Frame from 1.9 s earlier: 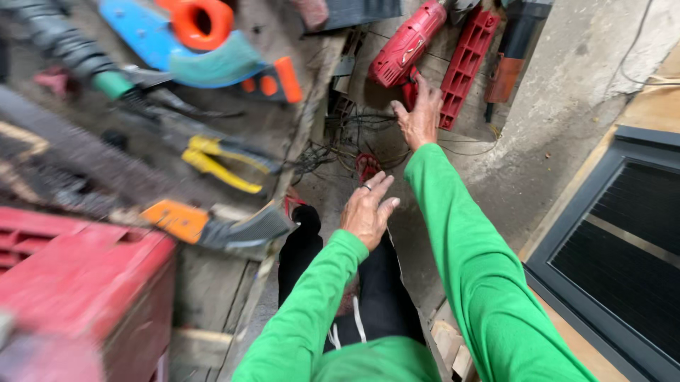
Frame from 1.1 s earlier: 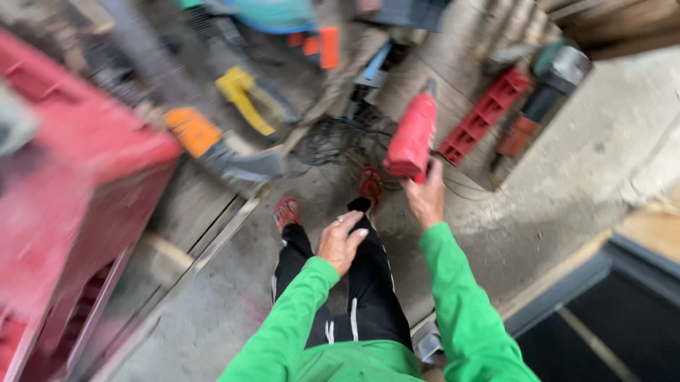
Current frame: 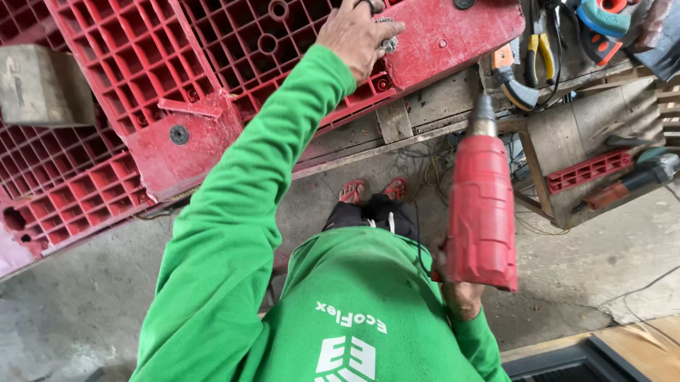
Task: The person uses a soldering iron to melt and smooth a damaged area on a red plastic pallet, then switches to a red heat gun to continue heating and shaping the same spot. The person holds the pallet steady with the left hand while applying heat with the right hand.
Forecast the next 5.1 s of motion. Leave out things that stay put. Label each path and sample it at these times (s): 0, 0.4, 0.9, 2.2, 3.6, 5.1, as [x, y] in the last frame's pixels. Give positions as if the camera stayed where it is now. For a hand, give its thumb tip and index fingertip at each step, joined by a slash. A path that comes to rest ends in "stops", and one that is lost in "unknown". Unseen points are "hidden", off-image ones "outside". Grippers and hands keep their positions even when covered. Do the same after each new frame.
red heat gun: [481, 202] [444, 175] [370, 138] [325, 96] [334, 101] [315, 79]
crumpled gray rag: [387, 38] [397, 15] outside outside outside outside
left hand: [383, 45]/[400, 17] [402, 8]/[400, 5] outside outside [160, 9]/outside [307, 35]/[349, 90]
right hand: [440, 253]/[447, 239] [457, 234]/[454, 218] [393, 177]/[380, 163] [304, 175]/[340, 134] [310, 174]/[342, 142] [289, 173]/[329, 126]

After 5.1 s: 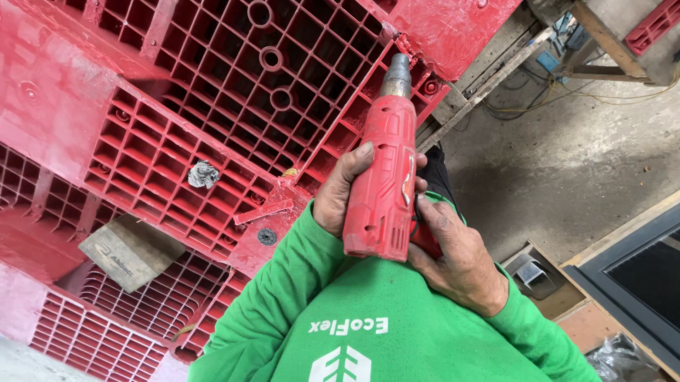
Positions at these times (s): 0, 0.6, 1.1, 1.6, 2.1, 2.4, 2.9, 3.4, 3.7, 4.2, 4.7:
red heat gun: [385, 168] [383, 166] [383, 167] [381, 169] [379, 167] [380, 167] [380, 167] [380, 168] [381, 168] [382, 172] [394, 141]
left hand: [364, 144]/[415, 153] [360, 139]/[416, 154] [364, 134]/[410, 146] [360, 136]/[412, 151] [358, 136]/[411, 150] [359, 136]/[409, 147] [358, 136]/[410, 148] [359, 136]/[410, 147] [360, 137]/[410, 146] [343, 150]/[361, 131] [364, 165]/[353, 151]
right hand: [404, 251]/[418, 197] [401, 251]/[416, 195] [404, 249]/[415, 194] [401, 251]/[412, 195] [400, 248]/[411, 194] [398, 251]/[411, 195] [397, 252]/[411, 193] [398, 252]/[414, 194] [399, 253]/[415, 196] [402, 257]/[418, 199] [424, 218]/[424, 184]

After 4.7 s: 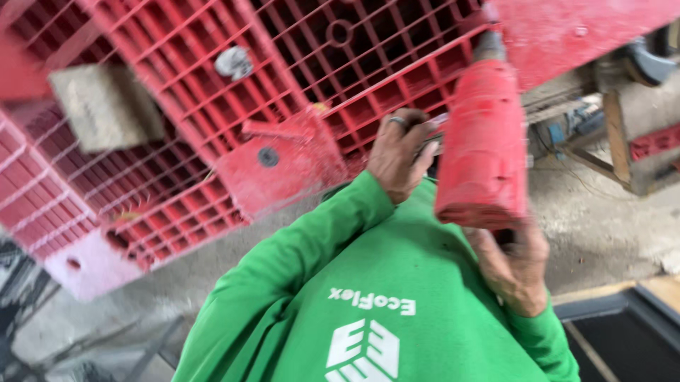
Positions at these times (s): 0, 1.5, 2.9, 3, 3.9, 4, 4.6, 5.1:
red heat gun: [483, 138] [454, 145] [520, 154] [521, 153] [524, 150] [522, 149] [509, 150] [508, 149]
left hand: [432, 148]/[430, 130] [436, 151]/[456, 143] [464, 134]/[440, 54] [463, 142]/[439, 56] [453, 137]/[437, 54] [453, 136]/[437, 52] [456, 137]/[440, 54] [458, 137]/[441, 53]
right hand: [473, 225]/[490, 193] [442, 232]/[476, 184] [489, 229]/[480, 214] [487, 225]/[480, 210] [490, 222]/[483, 208] [489, 223]/[485, 209] [475, 224]/[475, 219] [475, 226]/[477, 217]

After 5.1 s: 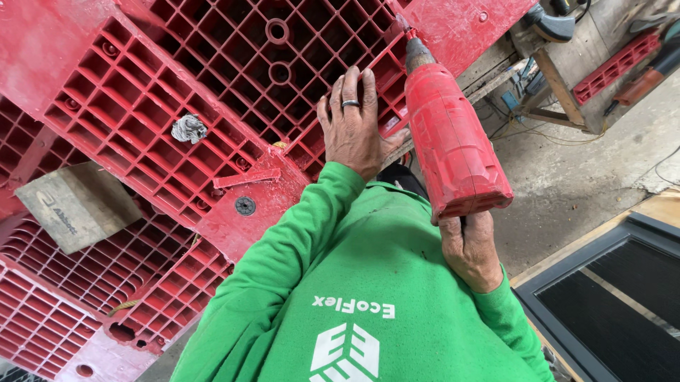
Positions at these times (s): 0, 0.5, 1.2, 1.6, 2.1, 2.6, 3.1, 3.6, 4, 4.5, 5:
red heat gun: [450, 134] [450, 135] [449, 136] [448, 134] [446, 133] [439, 133] [422, 136] [421, 135] [419, 137] [411, 136] [412, 137]
right hand: [445, 210]/[445, 201] [444, 212]/[449, 193] [443, 214]/[448, 192] [439, 213]/[446, 190] [439, 211]/[445, 190] [433, 208]/[437, 190] [423, 210]/[437, 172] [424, 208]/[442, 163] [419, 210]/[440, 165] stops

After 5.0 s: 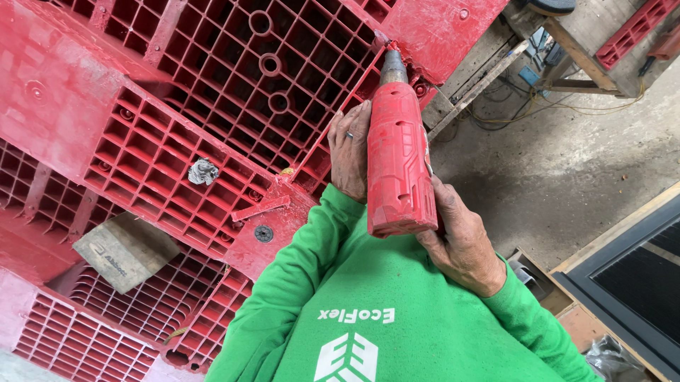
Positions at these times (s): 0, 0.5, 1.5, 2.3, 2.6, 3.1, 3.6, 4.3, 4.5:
red heat gun: [398, 152] [393, 151] [393, 150] [393, 158] [396, 157] [397, 152] [401, 151] [412, 149] [417, 145]
left hand: [389, 146]/[364, 104] [394, 150]/[362, 103] [390, 147]/[363, 103] [393, 144]/[368, 110] [391, 143]/[370, 107] [366, 116]/[403, 123] [379, 128]/[392, 108] [387, 139]/[395, 109] [371, 128]/[427, 122]
right hand: [414, 224]/[428, 175] [413, 229]/[425, 176] [413, 227]/[425, 175] [417, 235]/[427, 179] [417, 229]/[428, 177] [418, 222]/[429, 172] [419, 223]/[433, 173] [418, 226]/[439, 175] [417, 226]/[442, 173]

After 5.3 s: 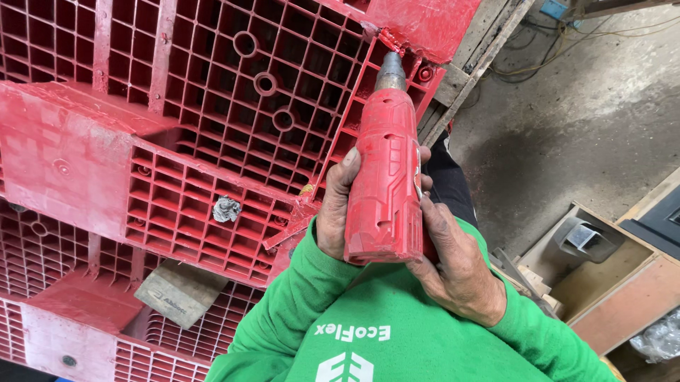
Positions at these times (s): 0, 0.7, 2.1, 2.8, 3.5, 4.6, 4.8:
red heat gun: [385, 167] [380, 162] [382, 163] [394, 164] [427, 151] [419, 152] [416, 152]
left hand: [346, 150]/[412, 143] [339, 145]/[406, 137] [342, 146]/[407, 139] [354, 148]/[414, 142] [388, 147]/[439, 137] [377, 155]/[422, 133] [373, 154]/[413, 125]
right hand: [401, 256]/[422, 194] [402, 253]/[418, 189] [399, 252]/[417, 189] [408, 246]/[419, 191] [465, 217]/[458, 176] [472, 210]/[455, 170] [472, 212]/[453, 168]

